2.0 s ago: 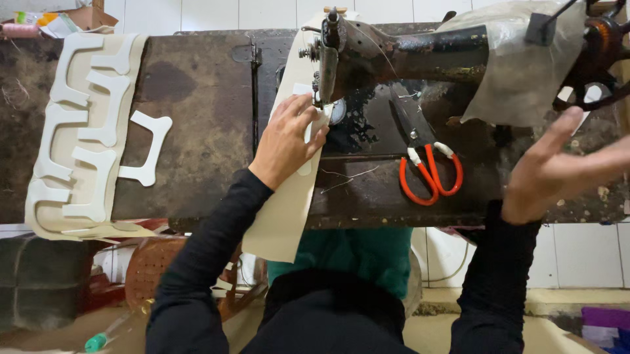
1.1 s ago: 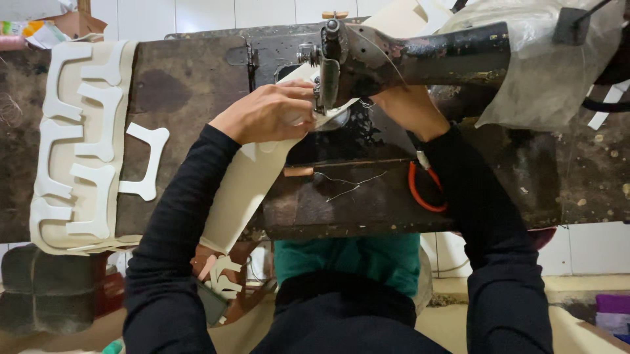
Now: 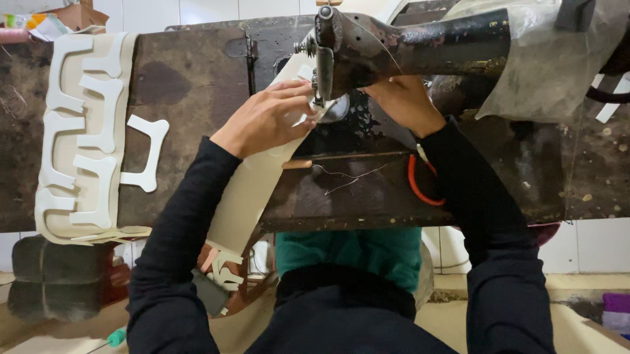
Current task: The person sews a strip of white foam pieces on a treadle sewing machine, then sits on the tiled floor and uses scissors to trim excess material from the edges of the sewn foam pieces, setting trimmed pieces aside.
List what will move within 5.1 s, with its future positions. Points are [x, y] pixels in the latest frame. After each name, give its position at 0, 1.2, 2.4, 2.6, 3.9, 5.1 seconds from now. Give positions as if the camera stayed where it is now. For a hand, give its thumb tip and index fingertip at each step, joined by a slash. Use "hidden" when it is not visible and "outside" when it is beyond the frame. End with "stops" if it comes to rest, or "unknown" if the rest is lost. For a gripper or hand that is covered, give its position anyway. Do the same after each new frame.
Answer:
narrow cream strip with white foam pieces: [290, 123] [313, 131] [306, 130] [302, 128] [299, 115] [312, 116]
left hand: [310, 126]/[307, 115] [334, 160]/[333, 132] [318, 133]/[305, 104] [314, 127]/[303, 97] [300, 103]/[309, 94] [309, 123]/[302, 110]
right hand: [364, 85]/[359, 80] [352, 137]/[338, 118] [348, 131]/[333, 113] [348, 130]/[333, 113] [364, 85]/[353, 86] [356, 86]/[352, 91]

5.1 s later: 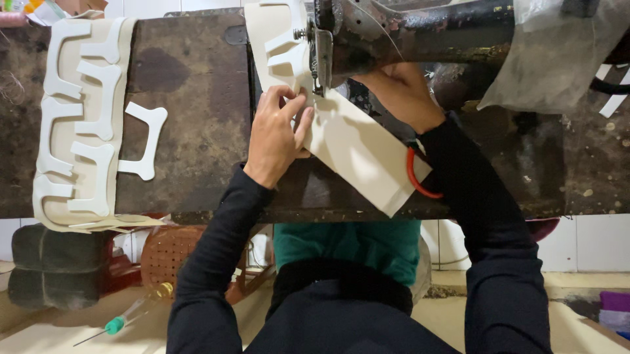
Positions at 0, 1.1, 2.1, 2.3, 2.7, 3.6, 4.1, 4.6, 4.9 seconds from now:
narrow cream strip with white foam pieces: [313, 106] [311, 99] [303, 97] [303, 95] [300, 90] [298, 86] [300, 87] [297, 76] [304, 66]
white U-shaped foam piece: [153, 142] [153, 142] [291, 138] [323, 136] [326, 134] [317, 120] [317, 120] [303, 110] hidden
black sewing machine handwheel: [613, 39] [613, 39] [613, 39] [613, 39] [613, 39] outside outside [618, 32] [618, 32]
left hand: [310, 112]/[304, 99] [304, 102]/[307, 83] [272, 130]/[272, 122] [321, 133]/[324, 111] [313, 115]/[322, 99] [325, 113]/[318, 97] [323, 112]/[318, 98] [314, 113]/[312, 100] [303, 111]/[302, 100]
right hand: [359, 75]/[355, 81] [361, 68]/[350, 66] [331, 184]/[330, 170] [336, 189]/[338, 177] [336, 193]/[335, 182] unknown

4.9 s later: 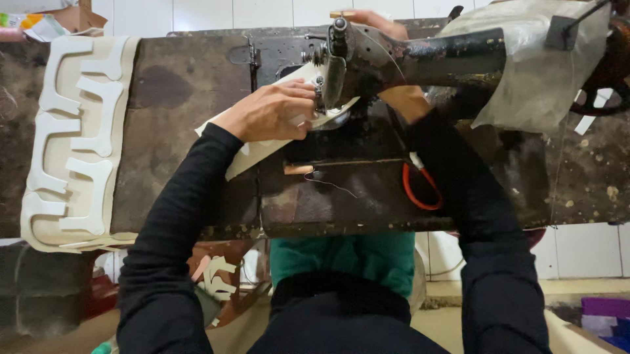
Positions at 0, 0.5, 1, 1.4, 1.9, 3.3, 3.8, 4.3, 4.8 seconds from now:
narrow cream strip with white foam pieces: [305, 88] [303, 88] [305, 88] [298, 91] [291, 100] [292, 97] [294, 88] [293, 85] [292, 77]
white U-shaped foam piece: hidden hidden hidden [300, 132] [322, 150] [320, 142] [320, 134] [318, 125] hidden
left hand: [304, 131]/[303, 121] [304, 131]/[306, 122] [299, 136]/[304, 126] [310, 134]/[309, 122] [324, 144]/[313, 124] [326, 166]/[318, 134] [315, 153]/[310, 126] [308, 136]/[299, 106] [304, 123]/[305, 103]
right hand: [359, 56]/[355, 34] [364, 94]/[364, 94] [359, 94]/[358, 97] [356, 92]/[352, 87] [350, 91]/[349, 81] [342, 140]/[329, 123] [340, 138]/[327, 122] [340, 137]/[326, 122] [342, 127]/[336, 119]

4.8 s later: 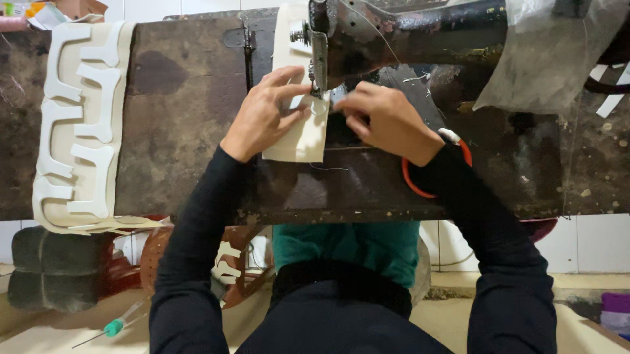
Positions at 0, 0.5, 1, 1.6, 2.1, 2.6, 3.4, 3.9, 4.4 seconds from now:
narrow cream strip with white foam pieces: [294, 61] [300, 52] [289, 58] [282, 60] [281, 59] [278, 58] [291, 40] [299, 36] [297, 34]
black sewing machine handwheel: [610, 41] [610, 41] [610, 41] [610, 41] [610, 41] [610, 41] [610, 41] [610, 41] outside
left hand: [308, 109]/[309, 88] [303, 100]/[309, 88] [303, 106]/[306, 91] [310, 117]/[305, 104] [306, 122]/[302, 108] [304, 115]/[302, 96] [305, 81]/[294, 81] [303, 69]/[292, 70] [303, 63]/[291, 65]
right hand: [346, 112]/[340, 104] [366, 74]/[364, 70] [363, 73]/[352, 73] [356, 74]/[348, 73] [357, 77]/[356, 83] [355, 73]/[353, 71] [360, 55]/[362, 60] [398, 81]/[395, 74] outside

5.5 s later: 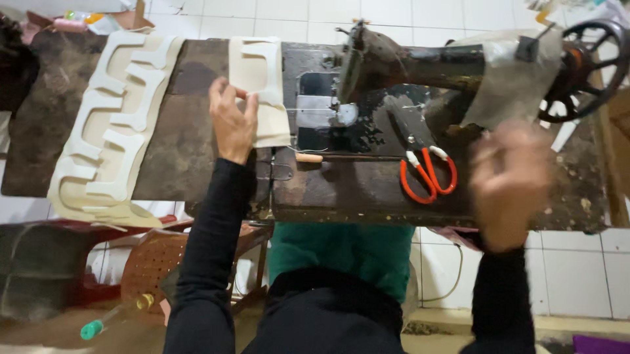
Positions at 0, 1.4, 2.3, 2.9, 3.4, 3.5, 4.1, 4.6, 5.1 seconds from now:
narrow cream strip with white foam pieces: [257, 71] [266, 125] [280, 119] [279, 123] [283, 124] [279, 124] [278, 121] [276, 123] [256, 130]
white U-shaped foam piece: [276, 116] [290, 158] [312, 155] [312, 160] [317, 158] [314, 155] [313, 151] [308, 153] [284, 153]
orange-handled scissors: [417, 150] [312, 208] [304, 225] [305, 243] [332, 200] [327, 199] [326, 203] [318, 207] [307, 208]
left hand: [253, 92]/[244, 95] [271, 177]/[271, 167] [295, 195]/[297, 171] [280, 189]/[293, 173] [281, 196]/[293, 167] [283, 188]/[290, 163] [289, 173]/[289, 153] [265, 168]/[284, 156] [249, 199]/[250, 177]
right hand: [486, 148]/[503, 132] [347, 218]/[298, 203] [322, 250]/[292, 204] [313, 274]/[293, 219] [318, 220]/[342, 184] [316, 219]/[340, 187] [309, 235]/[340, 195] [305, 240]/[335, 196] [308, 229]/[321, 188]

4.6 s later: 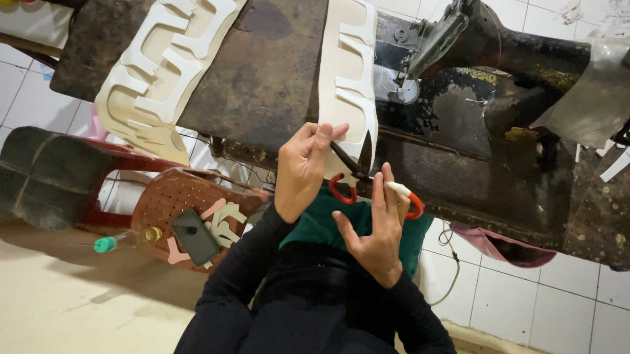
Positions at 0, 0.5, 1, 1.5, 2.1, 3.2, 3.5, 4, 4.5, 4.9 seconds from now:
narrow cream strip with white foam pieces: [348, 83] [319, 89] [292, 92] [320, 96] [336, 108] hidden hidden hidden outside outside
wide cream sheet with two rows of foam pieces: [167, 63] [167, 63] [167, 63] [182, 46] [277, 97] hidden hidden hidden outside outside
white U-shaped foam piece: [371, 122] [340, 118] [311, 161] [358, 158] [360, 192] hidden hidden hidden hidden hidden
orange-handled scissors: [366, 179] [352, 179] [321, 186] [354, 180] [371, 203] outside outside outside outside outside
left hand: [327, 125]/[343, 121] [298, 155]/[303, 134] [281, 206]/[274, 199] [155, 99]/[100, 75] [305, 178]/[313, 173] unknown
right hand: [337, 212]/[381, 174] [342, 202]/[362, 165] [318, 191]/[319, 172] [364, 183]/[352, 178] [354, 198]/[349, 186] outside outside outside outside outside

